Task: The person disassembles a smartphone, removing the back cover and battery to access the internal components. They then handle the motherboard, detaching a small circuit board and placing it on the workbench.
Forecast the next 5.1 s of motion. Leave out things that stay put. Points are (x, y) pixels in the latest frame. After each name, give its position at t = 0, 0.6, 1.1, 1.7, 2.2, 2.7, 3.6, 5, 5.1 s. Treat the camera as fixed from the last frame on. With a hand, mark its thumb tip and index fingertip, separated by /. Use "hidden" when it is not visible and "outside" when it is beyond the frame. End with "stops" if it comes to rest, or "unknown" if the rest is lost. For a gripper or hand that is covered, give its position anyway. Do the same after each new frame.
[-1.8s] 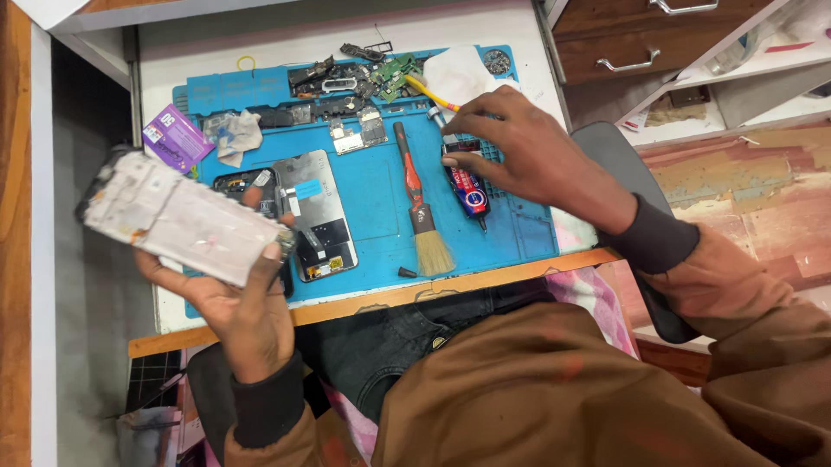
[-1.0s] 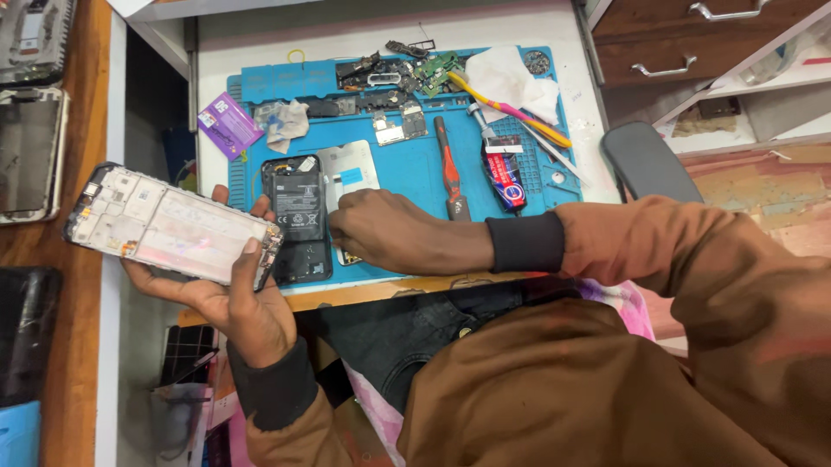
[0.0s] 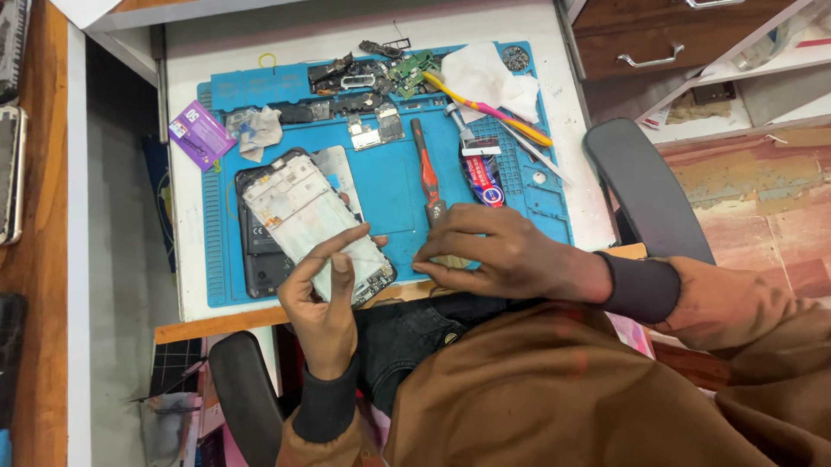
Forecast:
silver phone midframe: (316, 226) (324, 233) (330, 233) (338, 227) (343, 230) (325, 232) (342, 229) (350, 227) (350, 227)
thin black antenna cable: hidden (406, 220) hidden hidden hidden hidden hidden (442, 196) (442, 196)
left hand: (346, 248)/(365, 232) (346, 257)/(376, 249) (361, 260)/(379, 260) (382, 248)/(379, 219) (368, 249)/(377, 227) (336, 256)/(365, 229) (384, 260)/(380, 219) (393, 286)/(387, 224) (395, 285)/(387, 224)
right hand: (426, 273)/(424, 257) (426, 210)/(428, 196) (420, 248)/(397, 231) (427, 219)/(412, 217) (419, 232)/(399, 199) (415, 240)/(392, 227) (426, 242)/(441, 238) (425, 257)/(408, 240) (424, 258)/(407, 241)

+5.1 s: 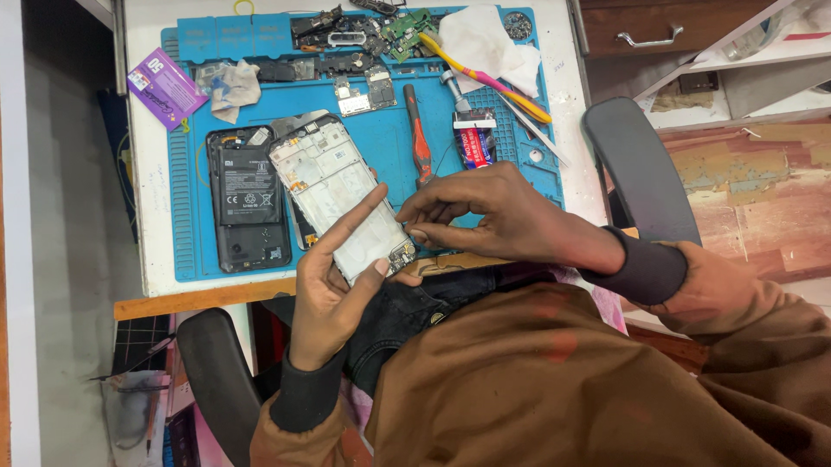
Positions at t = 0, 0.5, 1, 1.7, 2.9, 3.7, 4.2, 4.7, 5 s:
silver phone midframe: (340, 197) (340, 198) (341, 200) (336, 198) (332, 199) (333, 197) (314, 195) (335, 202) (333, 198)
thin black antenna cable: (443, 169) (442, 172) (444, 183) hidden hidden hidden hidden hidden (368, 194)
left hand: (387, 262)/(381, 195) (389, 259)/(382, 193) (390, 265)/(385, 195) (394, 260)/(384, 190) (388, 261)/(381, 191) (395, 252)/(403, 234) (377, 248)/(387, 241) (379, 249)/(382, 235) (379, 247)/(378, 234)
right hand: (420, 235)/(402, 216) (426, 243)/(410, 222) (426, 251)/(407, 232) (415, 258)/(385, 228) (419, 252)/(388, 221) (420, 256)/(388, 211) (415, 225)/(393, 202) (411, 239)/(392, 225) (413, 230)/(392, 212)

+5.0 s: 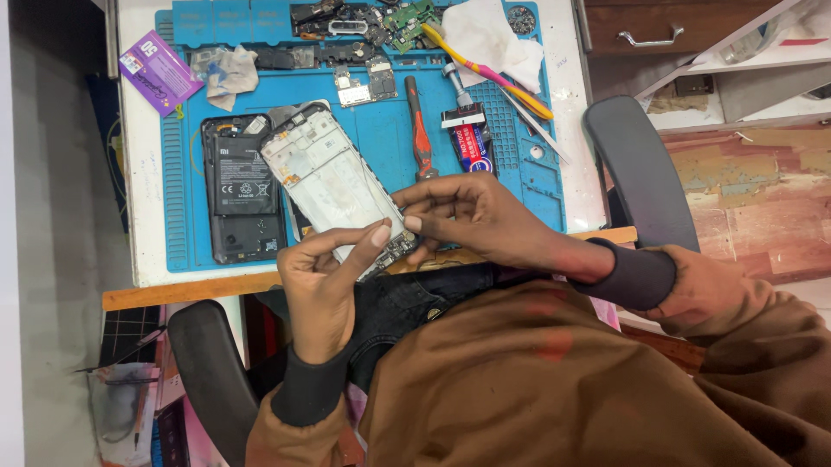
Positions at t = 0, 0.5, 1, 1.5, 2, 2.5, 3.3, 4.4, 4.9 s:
thin black antenna cable: (371, 185) (376, 188) (378, 171) (378, 170) (383, 171) (376, 177) (372, 175) (364, 179) (358, 177)
left hand: (382, 240)/(381, 227) (395, 235)/(386, 219) (394, 232)/(390, 216) (402, 231)/(398, 216) (404, 232)/(400, 216) (402, 227)/(397, 211) (402, 227)/(396, 216) (400, 231)/(396, 219) (394, 227)/(392, 222)
right hand: (416, 224)/(394, 205) (414, 236)/(383, 191) (415, 227)/(391, 193) (414, 228)/(388, 183) (414, 234)/(390, 185) (412, 234)/(387, 201) (417, 211)/(406, 212) (422, 208)/(409, 209) (419, 234)/(408, 198)

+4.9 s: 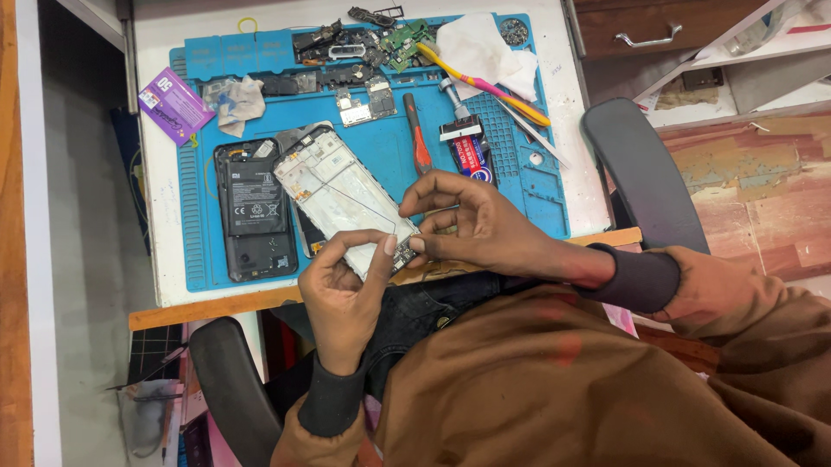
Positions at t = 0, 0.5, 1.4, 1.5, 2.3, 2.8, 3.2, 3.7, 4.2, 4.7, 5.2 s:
thin black antenna cable: (355, 198) (352, 198) (353, 196) (354, 196) (378, 199) (364, 197) (368, 192) (368, 179) (360, 184) (361, 197) (347, 220)
left hand: (392, 244)/(390, 238) (400, 245)/(392, 235) (402, 247)/(397, 236) (404, 247)/(398, 236) (408, 249)/(402, 236) (400, 247)/(398, 225) (405, 247)/(399, 227) (405, 253)/(398, 215) (409, 251)/(397, 213) (405, 253)/(404, 235) (401, 251)/(400, 240)
right hand: (416, 249)/(404, 215) (420, 248)/(404, 213) (420, 249)/(402, 211) (421, 249)/(403, 211) (422, 255)/(408, 201) (420, 250)/(393, 194) (424, 253)/(399, 194) stops

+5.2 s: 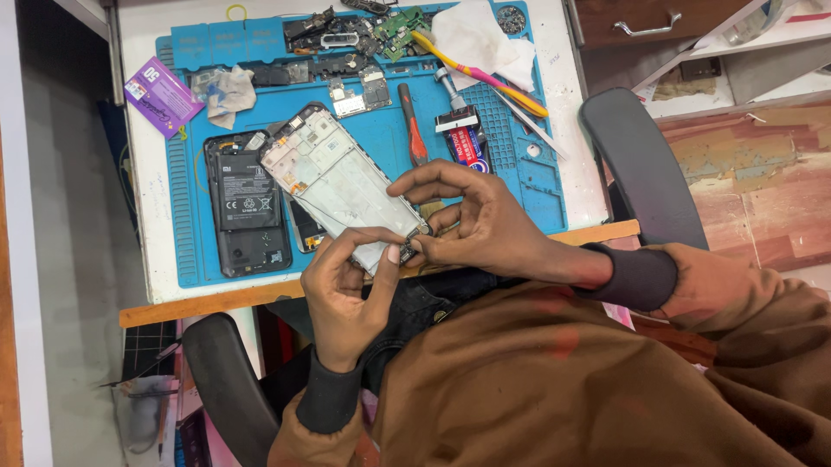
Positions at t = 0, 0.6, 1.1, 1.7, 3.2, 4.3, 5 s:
thin black antenna cable: (340, 217) (338, 207) (340, 220) (346, 223) (344, 217) (351, 182) (354, 184)
left hand: (396, 247)/(395, 236) (399, 249)/(388, 216) (398, 250)/(384, 214) (401, 249)/(391, 211) (401, 251)/(387, 219) (390, 246)/(279, 201) (392, 248)/(288, 198)
right hand: (422, 247)/(399, 190) (415, 248)/(396, 190) (413, 246)/(395, 192) (414, 248)/(399, 188) (415, 246)/(398, 194) (406, 237)/(393, 220) (402, 240)/(394, 223)

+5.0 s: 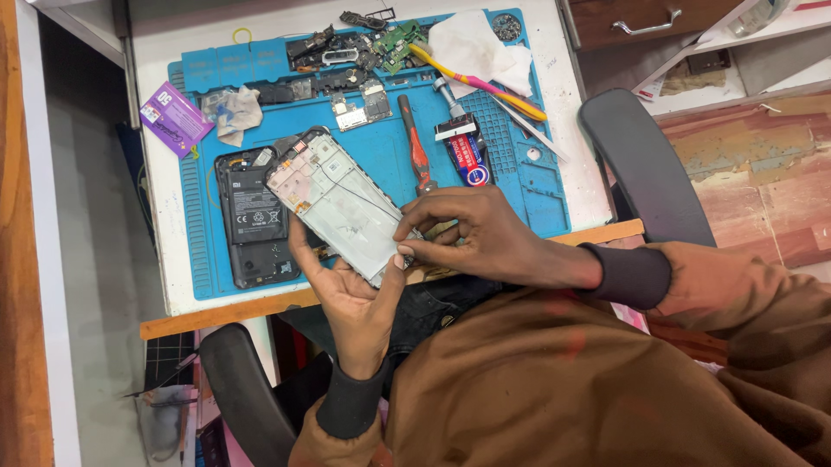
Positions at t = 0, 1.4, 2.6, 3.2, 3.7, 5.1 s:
silver phone midframe: (343, 206) (342, 206) (347, 206) (341, 209) (338, 214) (339, 226)
thin black antenna cable: (358, 196) (359, 197) (382, 190) (377, 194) (384, 207) (395, 201)
left hand: (399, 257)/(296, 212) (395, 258)/(303, 212) (397, 261)/(309, 212) (400, 261)/(316, 210) (401, 258)/(335, 210) (411, 263)/(352, 220)
right hand: (407, 249)/(399, 232) (410, 248)/(400, 232) (447, 249)/(403, 241) (424, 241)/(405, 211) (420, 246)/(379, 195) (417, 260)/(375, 201)

